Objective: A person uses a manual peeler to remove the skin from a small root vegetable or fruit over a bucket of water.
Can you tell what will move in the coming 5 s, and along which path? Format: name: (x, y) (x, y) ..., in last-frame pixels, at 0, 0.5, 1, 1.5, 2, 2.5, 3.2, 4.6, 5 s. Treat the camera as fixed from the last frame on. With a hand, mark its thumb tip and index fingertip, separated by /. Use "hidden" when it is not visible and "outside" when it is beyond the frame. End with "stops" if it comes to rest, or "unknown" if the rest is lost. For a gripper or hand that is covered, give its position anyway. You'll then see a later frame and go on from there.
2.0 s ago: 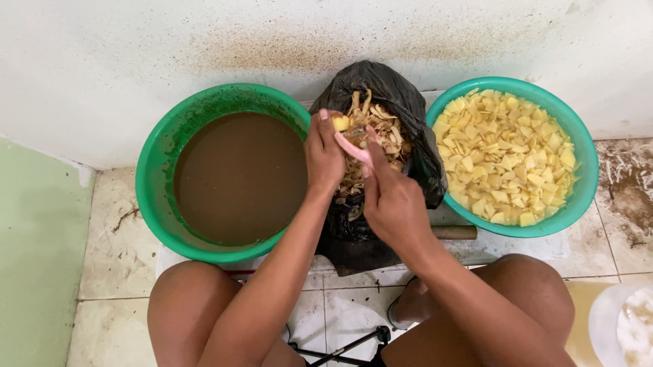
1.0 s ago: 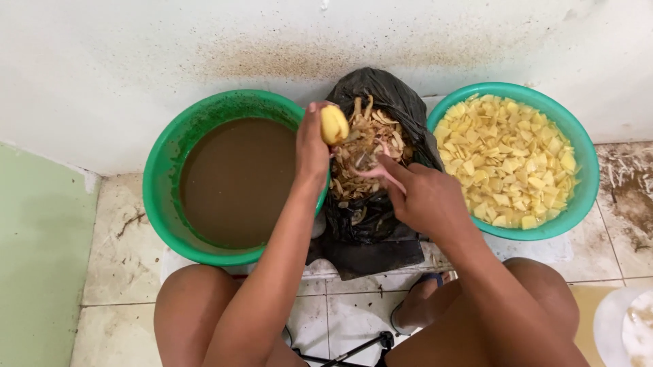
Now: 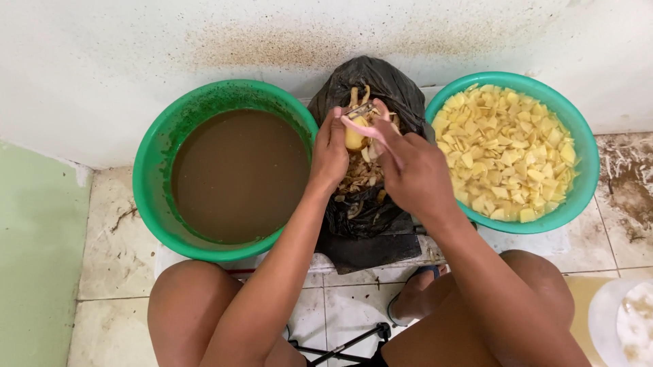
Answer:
small yellow peeled potato: (355, 133) (345, 124) (343, 131) (341, 131) (345, 123) (344, 125) (352, 121) (347, 141) (350, 134)
pink Y-shaped peeler: (375, 133) (370, 142) (367, 146) (369, 148) (397, 148) (367, 147) (400, 145) (408, 128) (378, 133)
left hand: (338, 113)/(354, 108) (327, 110)/(346, 118) (321, 119)/(341, 116) (316, 122)/(338, 117) (327, 100)/(341, 96) (322, 108)/(346, 113) (331, 104)/(351, 97) (341, 114)/(360, 117) (336, 111)/(358, 104)
right hand: (382, 147)/(379, 123) (380, 159)/(376, 131) (375, 160)/(370, 135) (375, 162)/(373, 135) (403, 170)/(396, 140) (376, 159)/(367, 140) (408, 164)/(401, 126) (411, 148)/(416, 116) (385, 153)/(379, 114)

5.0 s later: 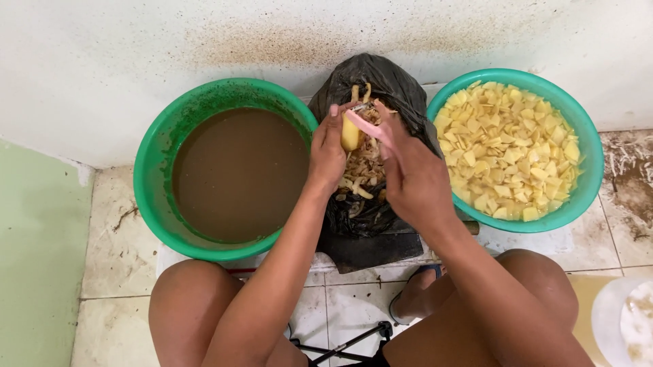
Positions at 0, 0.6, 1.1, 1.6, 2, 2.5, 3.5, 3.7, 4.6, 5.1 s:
small yellow peeled potato: (351, 133) (345, 138) (340, 123) (339, 131) (330, 124) (352, 137) (315, 122) (336, 124) (346, 133) (331, 114)
pink Y-shaped peeler: (379, 131) (362, 145) (361, 148) (366, 150) (399, 151) (376, 143) (370, 166) (391, 166) (366, 138) (359, 156)
left hand: (336, 109)/(359, 102) (332, 110)/(356, 118) (316, 110)/(341, 113) (317, 111)/(344, 120) (307, 97)/(334, 106) (330, 111)/(356, 119) (300, 105)/(318, 112) (321, 99)/(343, 105) (327, 113)/(353, 105) (306, 96)/(334, 88)
right hand: (386, 152)/(380, 112) (368, 163)/(365, 133) (366, 171)/(364, 142) (373, 164)/(366, 134) (404, 169)/(399, 151) (387, 156)/(375, 134) (377, 176)/(368, 155) (400, 178)/(389, 160) (372, 161)/(370, 127) (368, 173)/(361, 141)

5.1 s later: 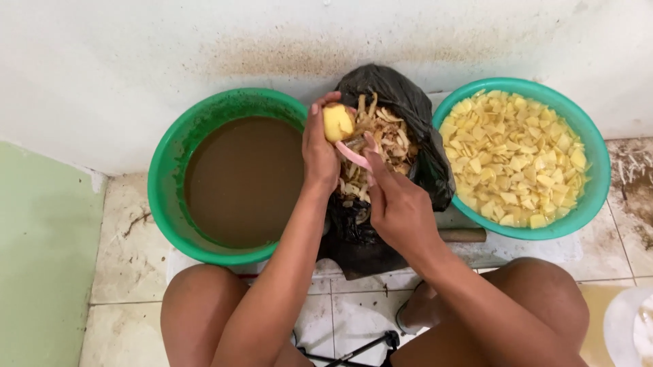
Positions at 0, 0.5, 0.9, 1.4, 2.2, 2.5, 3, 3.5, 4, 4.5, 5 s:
small yellow peeled potato: (338, 122) (339, 129) (349, 138) (348, 137) (343, 137) (340, 137) (345, 129) (312, 123) (347, 130) (352, 136) (348, 135)
pink Y-shaped peeler: (365, 162) (399, 162) (408, 138) (411, 125) (367, 157) (366, 160) (369, 156) (371, 169) (401, 148) (404, 133) (407, 121)
left hand: (313, 105)/(341, 97) (318, 107)/(344, 108) (329, 115)/(357, 118) (327, 113)/(355, 117) (323, 122)/(347, 125) (322, 122)/(344, 132) (323, 112)/(350, 116) (295, 107)/(320, 108) (336, 107)/(350, 113) (340, 110)/(361, 117) (337, 110)/(357, 122)
right hand: (374, 179)/(367, 148) (409, 179)/(390, 159) (417, 157)/(413, 126) (417, 148)/(418, 113) (375, 177)/(368, 144) (375, 179)/(366, 148) (377, 175)/(370, 142) (376, 187)/(370, 161) (413, 168)/(400, 137) (409, 152)/(405, 124) (411, 143)/(416, 112)

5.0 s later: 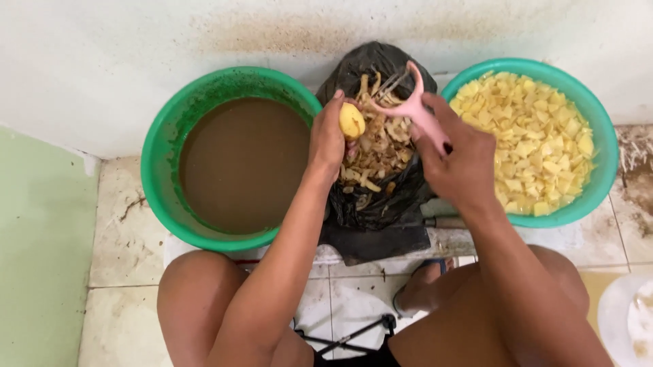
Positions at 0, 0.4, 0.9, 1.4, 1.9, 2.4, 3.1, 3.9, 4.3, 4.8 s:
small yellow peeled potato: (351, 121) (350, 122) (347, 108) (360, 116) (358, 130) (352, 125) (357, 125) (361, 125) (332, 115) (349, 121)
pink Y-shaped peeler: (413, 107) (373, 132) (413, 138) (390, 119) (375, 133) (374, 148) (377, 145) (385, 141) (372, 160) (404, 141)
left hand: (339, 94)/(360, 107) (334, 102)/(354, 111) (329, 94)/(348, 75) (341, 98)/(361, 82) (338, 115)/(360, 122) (327, 114)/(358, 113) (342, 97)/(359, 118) (341, 103)/(365, 114) (309, 99)/(332, 109) (332, 88)/(363, 108)
right hand: (417, 130)/(423, 97) (381, 153)/(383, 127) (414, 160)/(420, 136) (403, 141)/(401, 108) (384, 151)/(381, 119) (381, 169)/(381, 136) (387, 165)/(384, 131) (393, 156)/(387, 124) (381, 172)/(372, 144) (416, 157)/(406, 132)

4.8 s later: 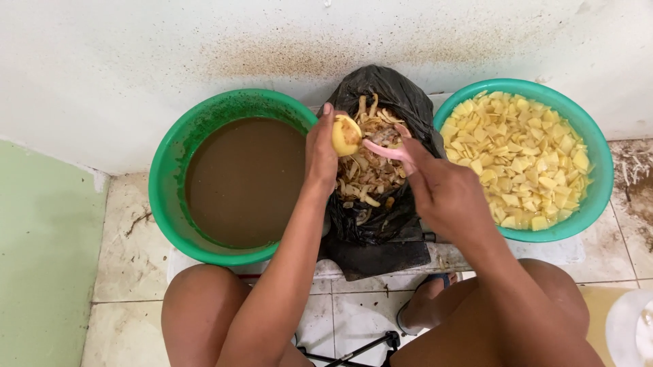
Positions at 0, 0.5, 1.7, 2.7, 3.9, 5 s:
small yellow peeled potato: (346, 135) (356, 147) (364, 147) (349, 136) (345, 130) (360, 145)
pink Y-shaped peeler: (399, 154) (374, 147) (382, 151) (405, 143) (393, 172) (386, 145)
left hand: (328, 105)/(359, 122) (342, 120)/(361, 133) (342, 121)/(348, 124) (333, 112)/(353, 111) (327, 108)/(348, 111) (344, 123)/(370, 115)
right hand: (410, 169)/(400, 145) (385, 164)/(378, 132) (395, 166)/(384, 137) (419, 162)/(403, 143) (400, 185)/(388, 161) (393, 162)/(390, 131)

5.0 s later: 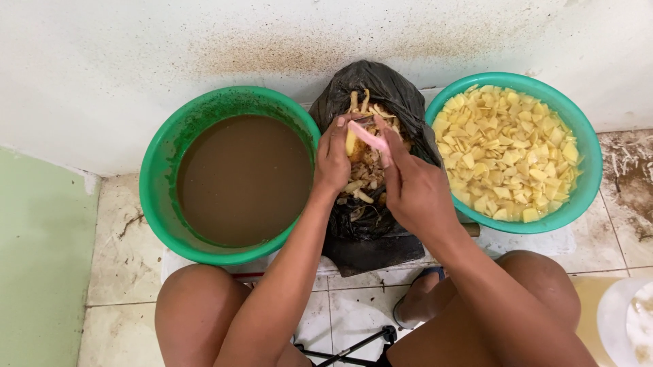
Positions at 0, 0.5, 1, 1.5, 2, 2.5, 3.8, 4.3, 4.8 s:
small yellow peeled potato: (353, 142) (352, 141) (353, 142) (351, 140) (352, 141) (350, 141) (334, 131) (352, 140) (348, 138)
pink Y-shaped peeler: (379, 142) (370, 150) (372, 152) (368, 153) (372, 158) (372, 157) (384, 180) (401, 134) (366, 152)
left hand: (337, 120)/(362, 112) (330, 127)/(357, 121) (333, 116)/(357, 115) (328, 122)/(352, 121) (336, 126)/(335, 123) (337, 129)/(347, 127) (314, 111)/(340, 118) (332, 115)/(359, 120) (326, 124)/(350, 127)
right hand: (386, 158)/(382, 127) (377, 170)/(376, 137) (380, 171)/(378, 139) (376, 170)/(370, 142) (378, 175)/(376, 146) (378, 174)/(376, 144) (393, 197)/(382, 171) (408, 160)/(403, 125) (377, 174)/(371, 139)

